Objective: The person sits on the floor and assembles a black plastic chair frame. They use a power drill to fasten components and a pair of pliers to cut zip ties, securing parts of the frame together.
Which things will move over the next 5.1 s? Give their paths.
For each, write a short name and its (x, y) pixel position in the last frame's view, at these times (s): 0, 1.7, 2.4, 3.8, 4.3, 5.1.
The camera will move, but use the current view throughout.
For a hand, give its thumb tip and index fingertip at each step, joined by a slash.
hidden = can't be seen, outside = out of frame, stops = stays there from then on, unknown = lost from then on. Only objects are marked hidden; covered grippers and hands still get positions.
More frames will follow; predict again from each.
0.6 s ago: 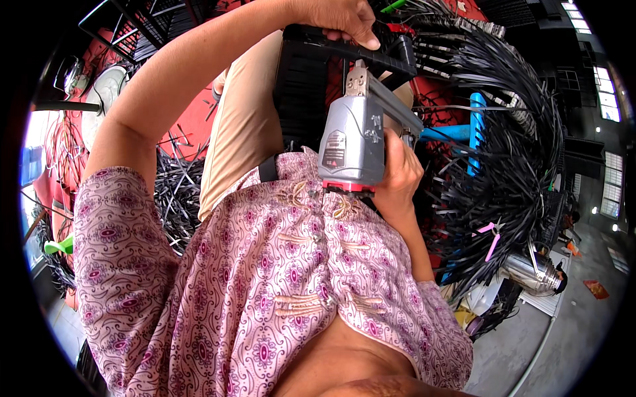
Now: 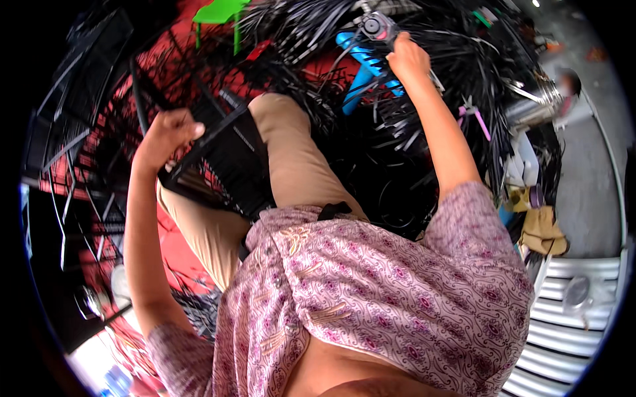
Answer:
silver pneumatic staple gun: (380, 28) (399, 63) stops
pink-handled snips: (474, 115) (297, 124) (249, 117) (456, 106) stops
black woven chair frame: (219, 149) (201, 187) (214, 176) hidden hidden (201, 157)
black plastic weaving strip: hidden hidden hidden hidden (258, 206) (259, 230)
left hand: (203, 126)/(187, 137) (262, 180)/(242, 131) (197, 128)/(199, 128) unknown
right hand: (395, 53)/(404, 44) (315, 187)/(258, 154) (265, 131)/(242, 97) (288, 148)/(286, 142) (247, 201)/(246, 202) (269, 245)/(272, 249)

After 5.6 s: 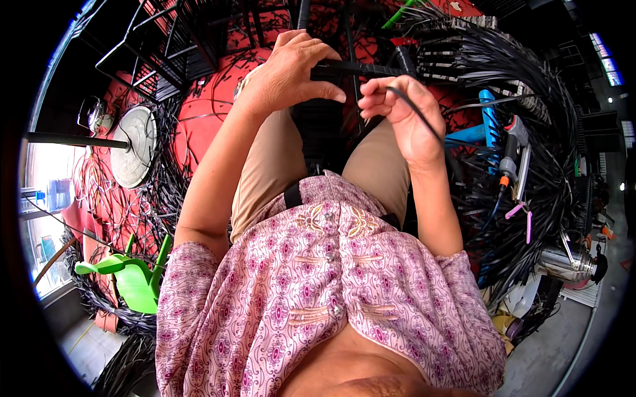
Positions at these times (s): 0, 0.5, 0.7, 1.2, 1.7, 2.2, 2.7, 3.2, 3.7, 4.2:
black woven chair frame: (338, 104) (342, 102) (344, 102) (342, 99) (337, 106) (335, 108) (329, 115) (329, 111) (335, 113) (339, 105)
black plastic weaving strip: (409, 104) (404, 26) (379, 15) outside (362, 42) (378, 61) (375, 115) (380, 113) (381, 56) (378, 39)
left hand: (342, 95)/(334, 59) (363, 85)/(340, 61) (365, 82)/(338, 62) (366, 79)/(338, 63) (359, 75)/(335, 61) (350, 86)/(330, 67) (352, 78)/(332, 63) (350, 76)/(333, 64) (358, 95)/(348, 62) (360, 82)/(341, 68)
right hand: (415, 83)/(384, 93) (396, 28)/(380, 24) (372, 14)/(369, 9) outside outside outside (438, 18)/(413, 18) (464, 8)/(436, 1) outside outside

